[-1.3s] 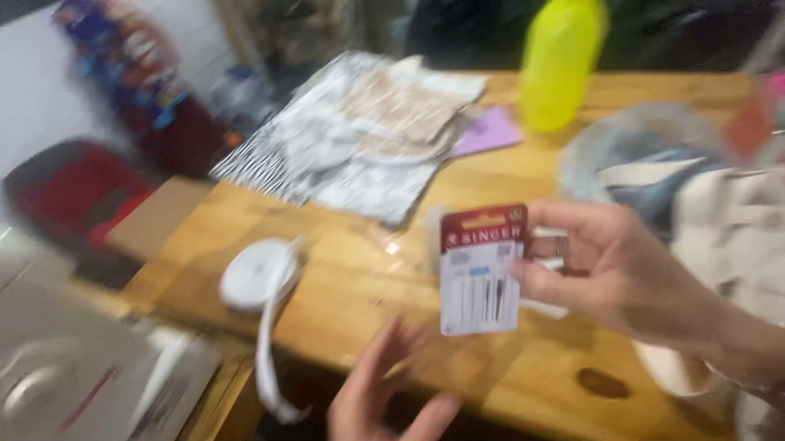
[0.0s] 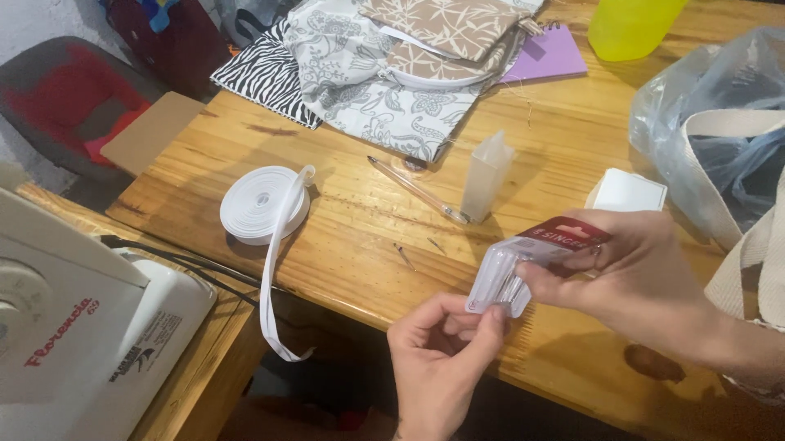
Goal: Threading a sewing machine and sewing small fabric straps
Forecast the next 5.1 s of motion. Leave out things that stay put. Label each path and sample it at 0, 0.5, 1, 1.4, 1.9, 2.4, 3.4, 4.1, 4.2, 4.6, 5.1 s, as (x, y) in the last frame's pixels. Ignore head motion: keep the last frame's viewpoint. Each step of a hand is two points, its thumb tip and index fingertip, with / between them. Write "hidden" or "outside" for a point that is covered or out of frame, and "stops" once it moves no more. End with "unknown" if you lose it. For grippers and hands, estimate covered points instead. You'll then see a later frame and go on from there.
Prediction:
Singer needle pack: (527, 257) (522, 257) (518, 251) (519, 251) (515, 244) (445, 242) hidden hidden hidden hidden hidden
sewing machine needle: hidden hidden hidden hidden hidden (524, 272) hidden hidden outside outside outside
left hand: (502, 314)/(493, 322) (515, 295)/(496, 321) (507, 293)/(483, 319) (503, 293)/(483, 312) (499, 295)/(480, 300) (434, 284)/(405, 281) (466, 378)/(458, 346) outside outside outside outside
right hand: (521, 275)/(521, 257) (520, 276)/(511, 248) (515, 266)/(510, 248) (514, 270)/(506, 255) (515, 273)/(502, 264) (527, 271)/(522, 246) outside outside outside outside outside

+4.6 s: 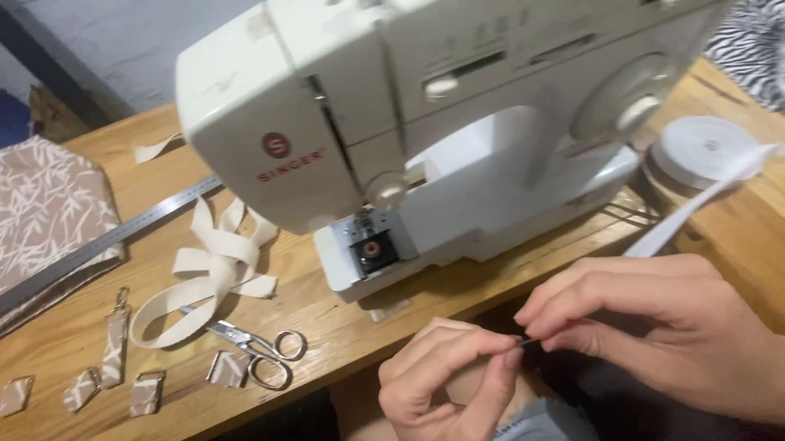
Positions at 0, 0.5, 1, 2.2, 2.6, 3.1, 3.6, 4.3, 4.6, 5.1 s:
sewing machine needle: (524, 341) (423, 315) (407, 314) hidden hidden hidden hidden hidden hidden hidden
left hand: (519, 341)/(512, 340) (423, 323)/(412, 318) (404, 323)/(407, 325) (328, 227)/(326, 223) (354, 222)/(350, 217) (356, 219)/(352, 221) (352, 220)/(351, 243) (351, 217)/(341, 249) (350, 219)/(341, 244) (350, 221)/(348, 219)
right hand: (551, 341)/(539, 335) (435, 305)/(434, 304) (412, 300)/(417, 305) (401, 229)/(403, 220) (390, 208)/(412, 220) (378, 202)/(402, 203) (378, 199)/(387, 201) (376, 202)/(385, 192) (383, 201)/(389, 192) (385, 203)/(391, 190)

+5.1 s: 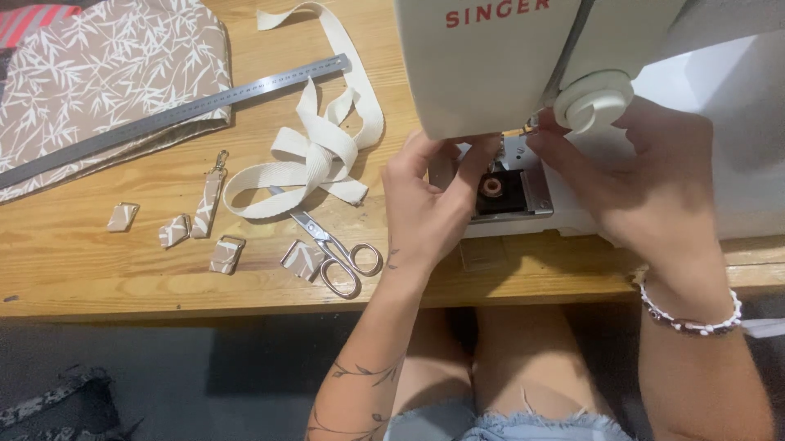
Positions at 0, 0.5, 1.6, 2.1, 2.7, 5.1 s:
left hand: (491, 143)/(487, 140) (500, 140)/(501, 137) (501, 130)/(450, 110) (501, 133)/(461, 101) (536, 154)/(527, 151) (487, 357)/(488, 350)
right hand: (542, 133)/(555, 118) (539, 131)/(551, 119) (547, 123)/(540, 144) (537, 116)/(543, 150) (537, 128)/(540, 147) (561, 376)/(635, 409)

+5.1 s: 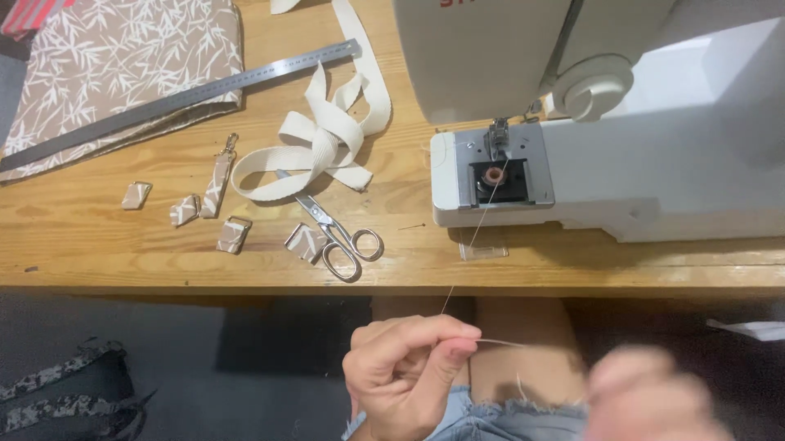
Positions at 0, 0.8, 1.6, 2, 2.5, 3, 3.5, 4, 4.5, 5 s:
metal scissors: (328, 224) (328, 224) (328, 224) (328, 224) (328, 224) (316, 227) (386, 278) (559, 378) (517, 401) outside
white sewing thread: (455, 282) (470, 286) (466, 277) (453, 278) (448, 280) (365, 332) (384, 296) (426, 291) (468, 302) (503, 310)
left hand: (471, 337)/(474, 331) (506, 348)/(503, 342) (488, 330)/(490, 320) (472, 329)/(475, 319) (462, 344)/(461, 332) (343, 347)/(350, 343) (326, 344)/(338, 344) (403, 370)/(413, 370) (441, 370)/(449, 370) (514, 379)/(517, 384)
right hand: (549, 363)/(621, 399) (540, 331)/(524, 333) (510, 343)/(489, 318) (578, 317)/(557, 305) (518, 309)/(512, 315) (339, 266)/(366, 263) (410, 320)/(437, 317) (573, 432)/outside (511, 440)/outside outside

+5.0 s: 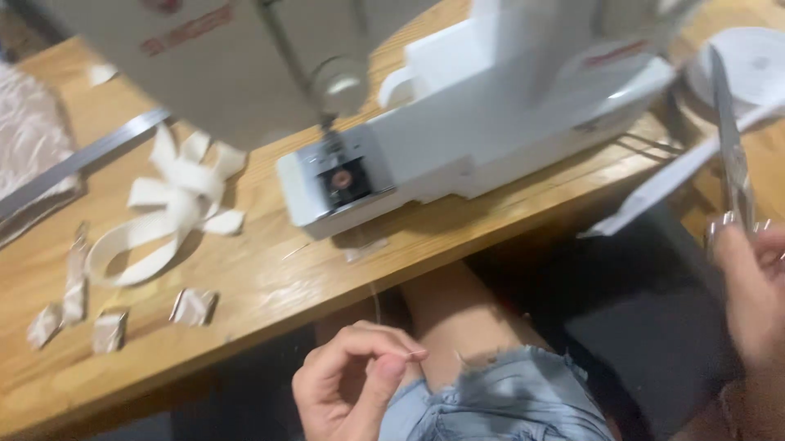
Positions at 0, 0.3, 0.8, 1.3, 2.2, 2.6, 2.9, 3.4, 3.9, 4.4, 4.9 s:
metal scissors: (734, 165) outside hidden hidden hidden hidden hidden hidden hidden hidden hidden
white sewing thread: (374, 296) (386, 282) (384, 265) (349, 253) (339, 259) (331, 257) (332, 264) (311, 258) (314, 255) (382, 285) (382, 141)
left hand: (399, 354)/(408, 356) (425, 342)/(431, 343) (426, 313)/(434, 319) (396, 308)/(406, 314) (389, 307)/(394, 310) (389, 305)/(389, 301) (404, 302)/(399, 295) (371, 305)/(365, 294) (369, 316)/(368, 308) (336, 304)/(342, 299) (307, 302)/(309, 295)
right hand: (719, 226)/(722, 253) outside unknown

